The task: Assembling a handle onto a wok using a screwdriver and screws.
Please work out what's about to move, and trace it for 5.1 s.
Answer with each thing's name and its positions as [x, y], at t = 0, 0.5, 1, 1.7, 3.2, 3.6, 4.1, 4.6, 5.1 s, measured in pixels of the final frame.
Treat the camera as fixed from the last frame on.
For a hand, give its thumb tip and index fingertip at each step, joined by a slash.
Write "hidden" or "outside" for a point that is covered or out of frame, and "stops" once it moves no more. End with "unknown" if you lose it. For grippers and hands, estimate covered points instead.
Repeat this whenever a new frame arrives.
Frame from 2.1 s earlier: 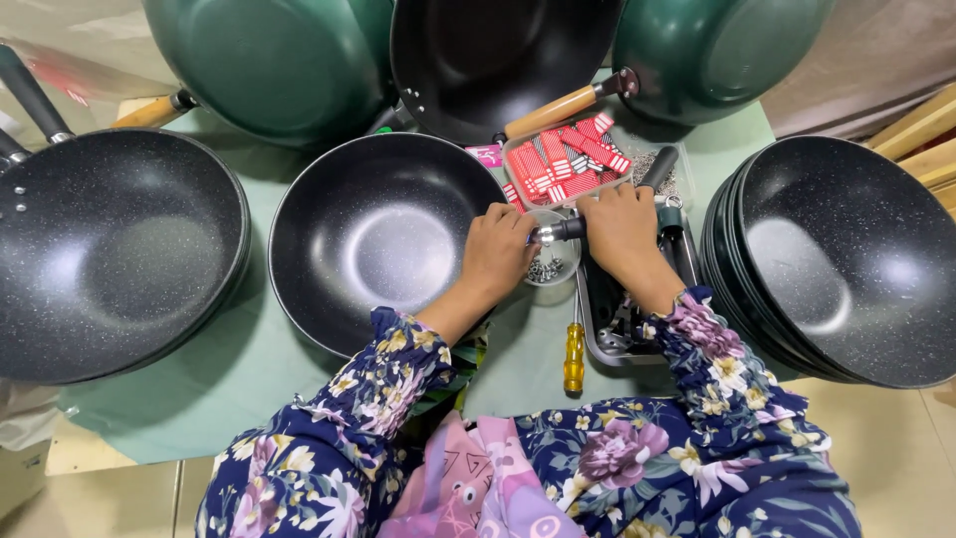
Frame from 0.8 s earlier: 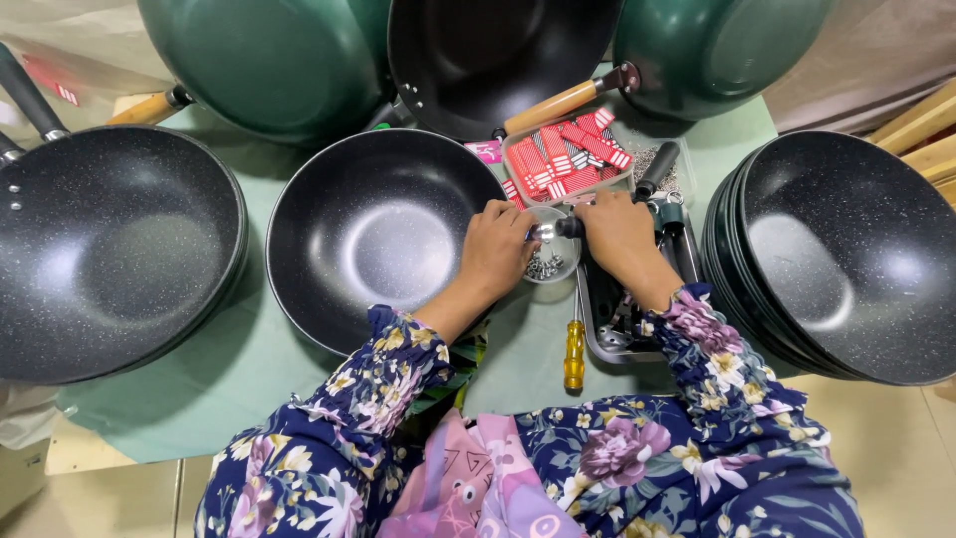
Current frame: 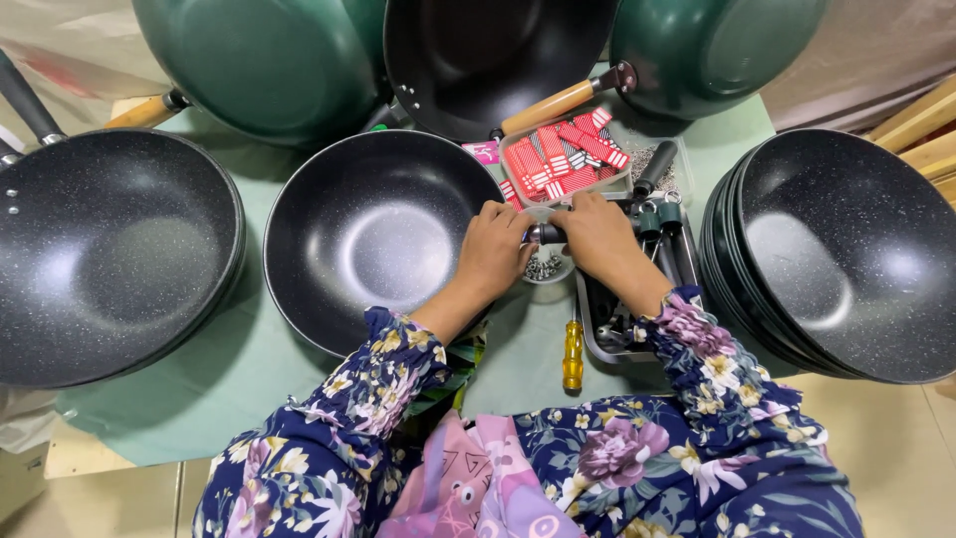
right hand: [569, 253]/[556, 225] [576, 252]/[566, 224] [582, 247]/[571, 224] [579, 242]/[565, 222] [576, 225]/[558, 223] [581, 223]/[562, 222] [570, 248]/[556, 223] [575, 246]/[560, 223] [582, 241]/[568, 223]

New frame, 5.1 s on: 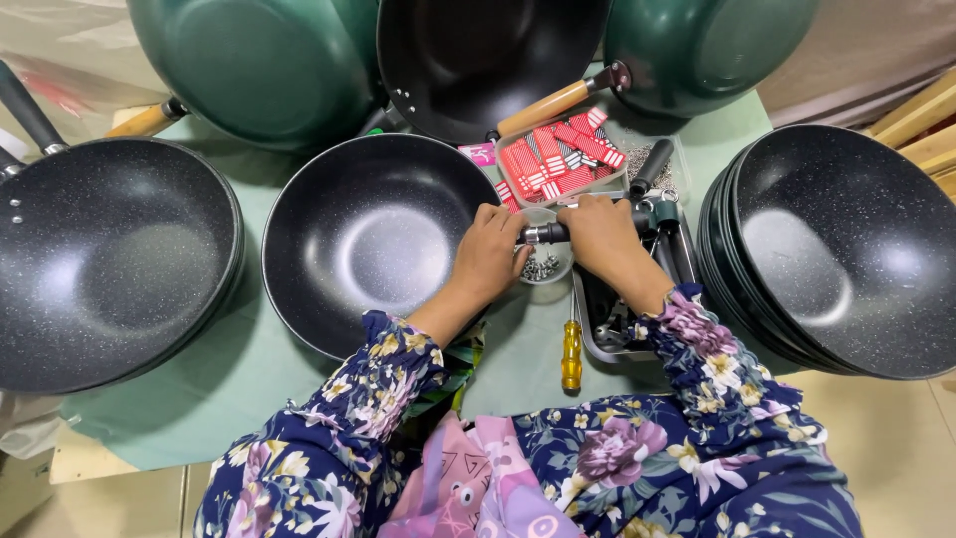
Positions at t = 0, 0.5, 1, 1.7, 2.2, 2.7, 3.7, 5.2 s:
right hand: [580, 240]/[566, 223] [582, 232]/[566, 223] [572, 246]/[559, 223] [562, 249]/[555, 220] [573, 244]/[562, 218] [583, 243]/[570, 219] [562, 247]/[553, 221] [583, 241]/[570, 215]

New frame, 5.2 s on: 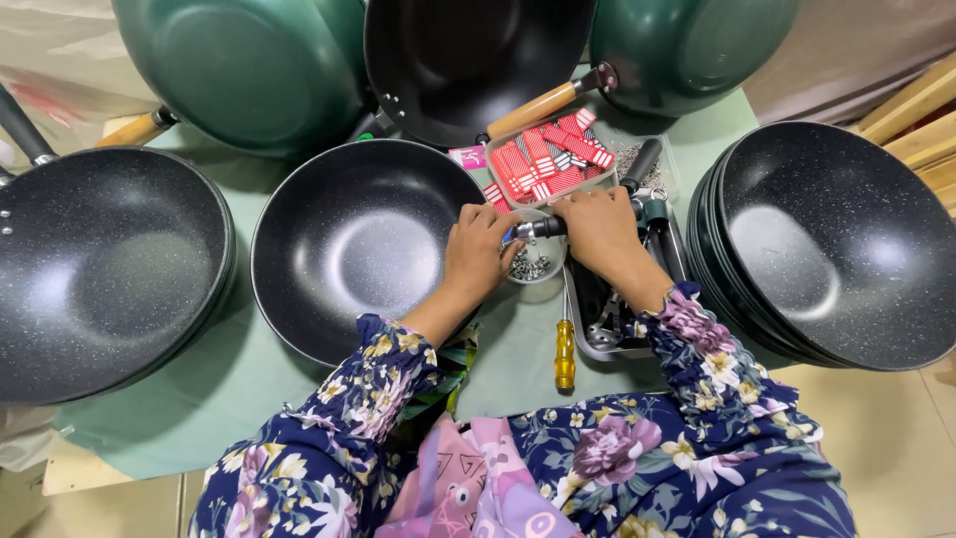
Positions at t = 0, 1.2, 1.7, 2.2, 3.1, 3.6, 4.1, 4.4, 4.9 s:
black wok handle grip: [574, 224] [575, 223] [575, 223] [585, 223] [594, 237] stops
left hand: [519, 245]/[517, 222] [516, 245]/[512, 221] [518, 244]/[517, 220] [531, 238]/[532, 212] [624, 272]/[621, 256] [650, 297]/[649, 273] [642, 280]/[644, 267] [619, 272]/[623, 274] [598, 312]/[603, 316]
right hand: [574, 240]/[561, 215] [564, 240]/[556, 218] [551, 244]/[540, 217] [630, 193]/[611, 175] [627, 223]/[624, 221] [634, 214]/[626, 219] [632, 239]/[620, 239] [625, 258]/[613, 249] [606, 310]/[605, 289]

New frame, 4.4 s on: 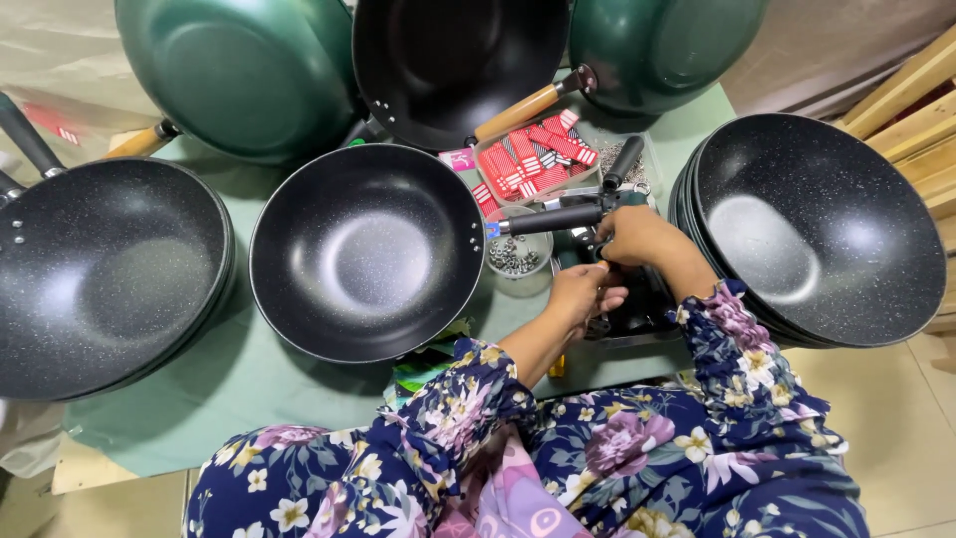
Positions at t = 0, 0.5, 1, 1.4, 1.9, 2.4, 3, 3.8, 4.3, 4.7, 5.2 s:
long metal eye bolt: hidden hidden [525, 244] [479, 247] [439, 250] [434, 244] [435, 197] [439, 194] [447, 205] [460, 208] [475, 206]
green handle end cap: hidden hidden [493, 289] [441, 281] [396, 259] [382, 248] [353, 259] hidden hidden hidden [448, 249]
left hand: [603, 265]/[609, 268] [585, 306]/[590, 309] [475, 309]/[482, 303] [418, 298]/[429, 292] [372, 252]/[380, 250] [379, 254]/[364, 240] [330, 241]/[351, 224] [469, 221]/[468, 212] [505, 226]/[496, 217] [483, 214]/[477, 213] [450, 206]/[454, 209]
right hand: [607, 250]/[596, 243] [588, 300]/[588, 280] [568, 201]/[557, 183] [519, 221]/[502, 205] [497, 241]/[486, 243] [488, 241]/[478, 243] [499, 213]/[489, 210] [501, 211]/[492, 210] [510, 218]/[500, 217] [524, 220]/[514, 221] [539, 217]/[528, 218]

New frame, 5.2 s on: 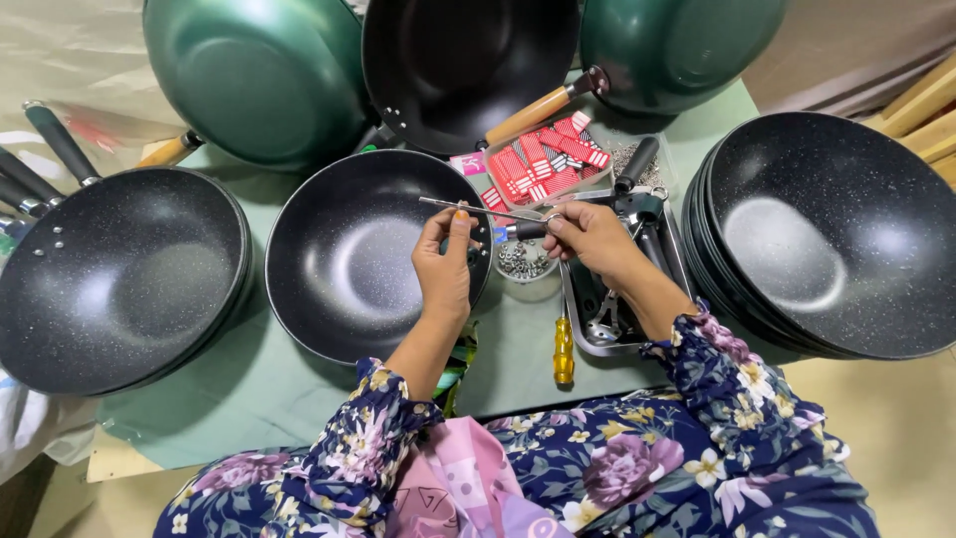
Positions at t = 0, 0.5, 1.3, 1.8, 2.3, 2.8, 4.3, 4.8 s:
long metal eye bolt: [487, 211] [480, 214] [492, 214] [498, 197] [492, 183] [475, 209] [448, 228] [436, 226]
green handle end cap: [460, 253] [455, 250] [444, 246] [425, 248] [442, 274] [419, 266] [378, 257] [391, 249]
small metal washer: [462, 206] [442, 209] [430, 207] [419, 208] [434, 233] [404, 222] [380, 225] hidden
left hand: [462, 211]/[467, 214] [435, 207]/[450, 206] [418, 205]/[435, 204] [399, 209]/[423, 206] [423, 234]/[446, 228] [402, 227]/[406, 220] [376, 233]/[378, 221] [476, 252]/[460, 228]
right hand: [551, 221]/[540, 222] [543, 222]/[534, 223] [559, 219]/[547, 219] [560, 211]/[549, 207] [547, 209]/[539, 206] [535, 216]/[526, 214] [518, 232]/[505, 231] [500, 234]/[488, 231]

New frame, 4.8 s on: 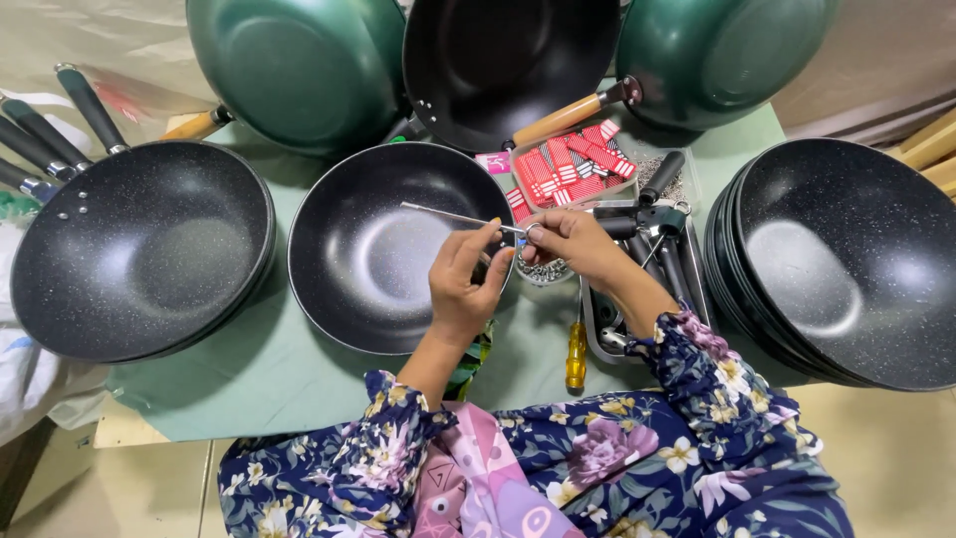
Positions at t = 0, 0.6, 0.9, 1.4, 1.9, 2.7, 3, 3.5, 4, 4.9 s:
long metal eye bolt: [471, 220] [486, 193] [487, 214] [486, 228] [483, 232] [479, 237] [469, 229] [500, 221] [515, 201] [684, 188]
green handle end cap: [422, 239] [432, 232] [410, 229] [419, 229] [425, 228] [512, 236] [510, 227] [470, 233] [481, 200] [732, 188]
left hand: [512, 249]/[499, 224] [420, 234]/[428, 221] [388, 225]/[412, 216] [398, 227]/[404, 210] [433, 228]/[392, 203] [507, 247]/[489, 212] [437, 229]/[425, 219] [443, 248]/[440, 236] [461, 226]/[437, 189] [554, 260]/[552, 202]
right hand: [530, 233]/[518, 229] [543, 220]/[535, 214] [548, 226]/[538, 225] [545, 231]/[534, 229] [541, 234]/[530, 232] [531, 233]/[517, 229] [536, 220]/[528, 217] [540, 198]/[537, 198] [581, 190]/[570, 188] [779, 183]/[771, 175]

